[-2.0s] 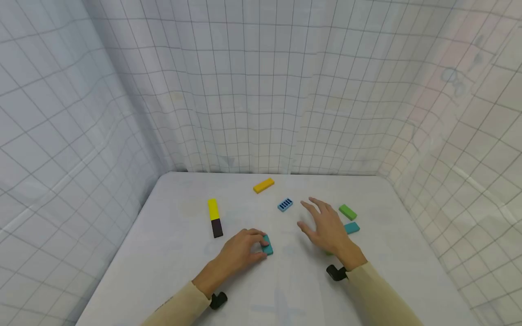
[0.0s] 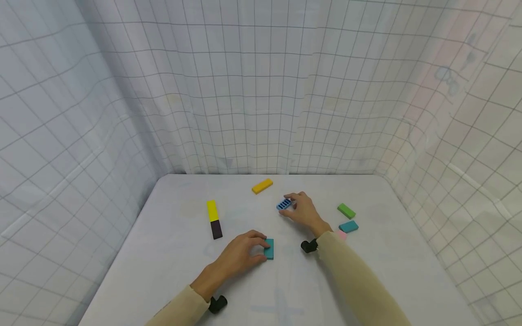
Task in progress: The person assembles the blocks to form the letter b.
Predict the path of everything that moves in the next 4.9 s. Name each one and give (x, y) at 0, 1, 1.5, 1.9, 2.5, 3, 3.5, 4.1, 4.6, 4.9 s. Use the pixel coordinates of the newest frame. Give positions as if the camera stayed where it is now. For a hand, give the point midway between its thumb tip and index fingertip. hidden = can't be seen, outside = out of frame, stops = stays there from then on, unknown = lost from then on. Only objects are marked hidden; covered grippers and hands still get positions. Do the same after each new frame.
blue striped block: (285, 205) (284, 205) (285, 206) (285, 207) (282, 210) (276, 215) (271, 222) (268, 230) stops
right hand: (274, 204) (275, 205) (274, 206) (275, 208) (272, 210) (267, 216) (262, 222) (260, 229) stops

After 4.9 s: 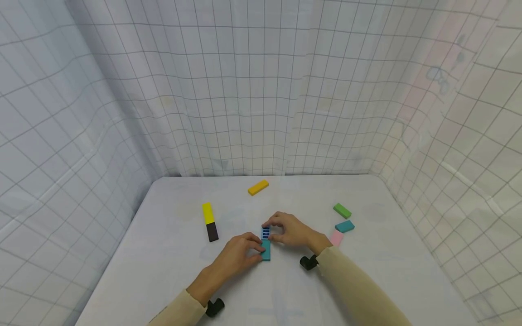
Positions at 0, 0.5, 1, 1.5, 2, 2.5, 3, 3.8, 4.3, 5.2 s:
left hand: (254, 255) (254, 255) (254, 255) (254, 255) (255, 255) (254, 254) (227, 237) (205, 234) (208, 237) (211, 236)

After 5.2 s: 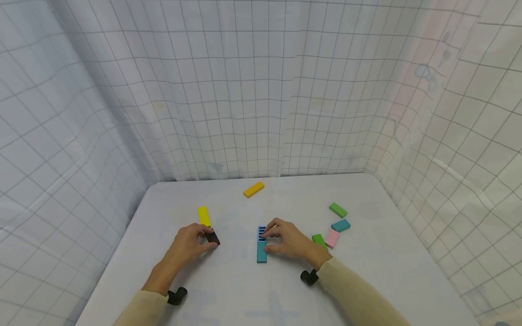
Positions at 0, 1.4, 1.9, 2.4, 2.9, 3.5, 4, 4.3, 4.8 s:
dark brown block: (212, 237) (229, 229) stops
bright yellow block: (204, 216) (204, 216) (204, 216) (204, 216) (205, 217) (204, 218) (203, 219) (206, 218) (217, 215)
left hand: (207, 240) (222, 230) (223, 230) (209, 217) (201, 218) (201, 220) (200, 220) (203, 219) (215, 215)

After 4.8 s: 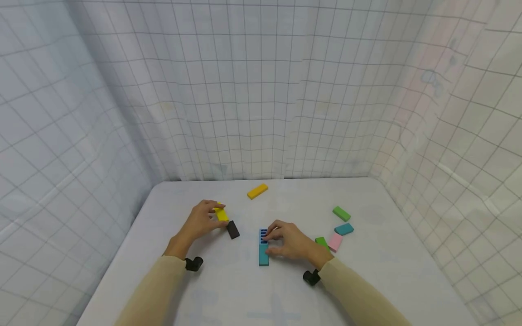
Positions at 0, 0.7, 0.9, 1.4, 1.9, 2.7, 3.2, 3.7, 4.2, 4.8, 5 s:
bright yellow block: (221, 215) (242, 214) (248, 214) (256, 214) (259, 216) (262, 217) stops
left hand: (218, 215) (239, 215) (245, 216) (253, 215) stops

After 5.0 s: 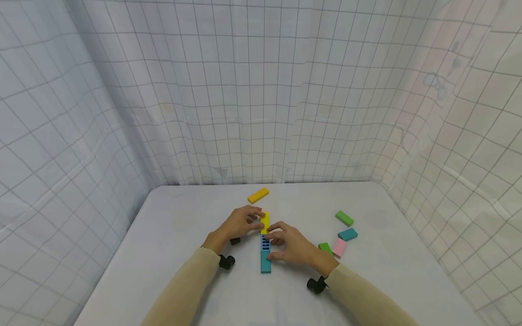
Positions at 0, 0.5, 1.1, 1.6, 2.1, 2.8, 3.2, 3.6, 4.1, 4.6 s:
left hand: (255, 220) (244, 204) (246, 200) (247, 203) (251, 206) (254, 207) stops

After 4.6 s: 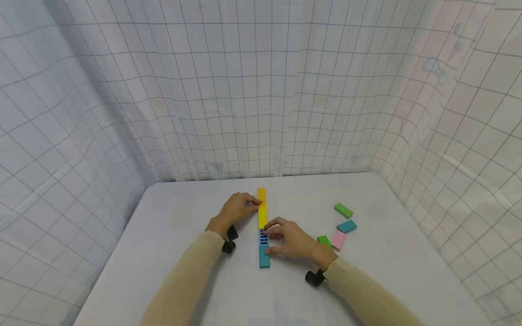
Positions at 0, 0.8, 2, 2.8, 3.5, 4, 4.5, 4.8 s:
left hand: (251, 205) (247, 217) (253, 252) (255, 257) (254, 262) (254, 265) stops
right hand: (255, 243) (255, 243) (255, 243) (256, 243) (256, 243) (255, 233) (244, 223) (238, 225)

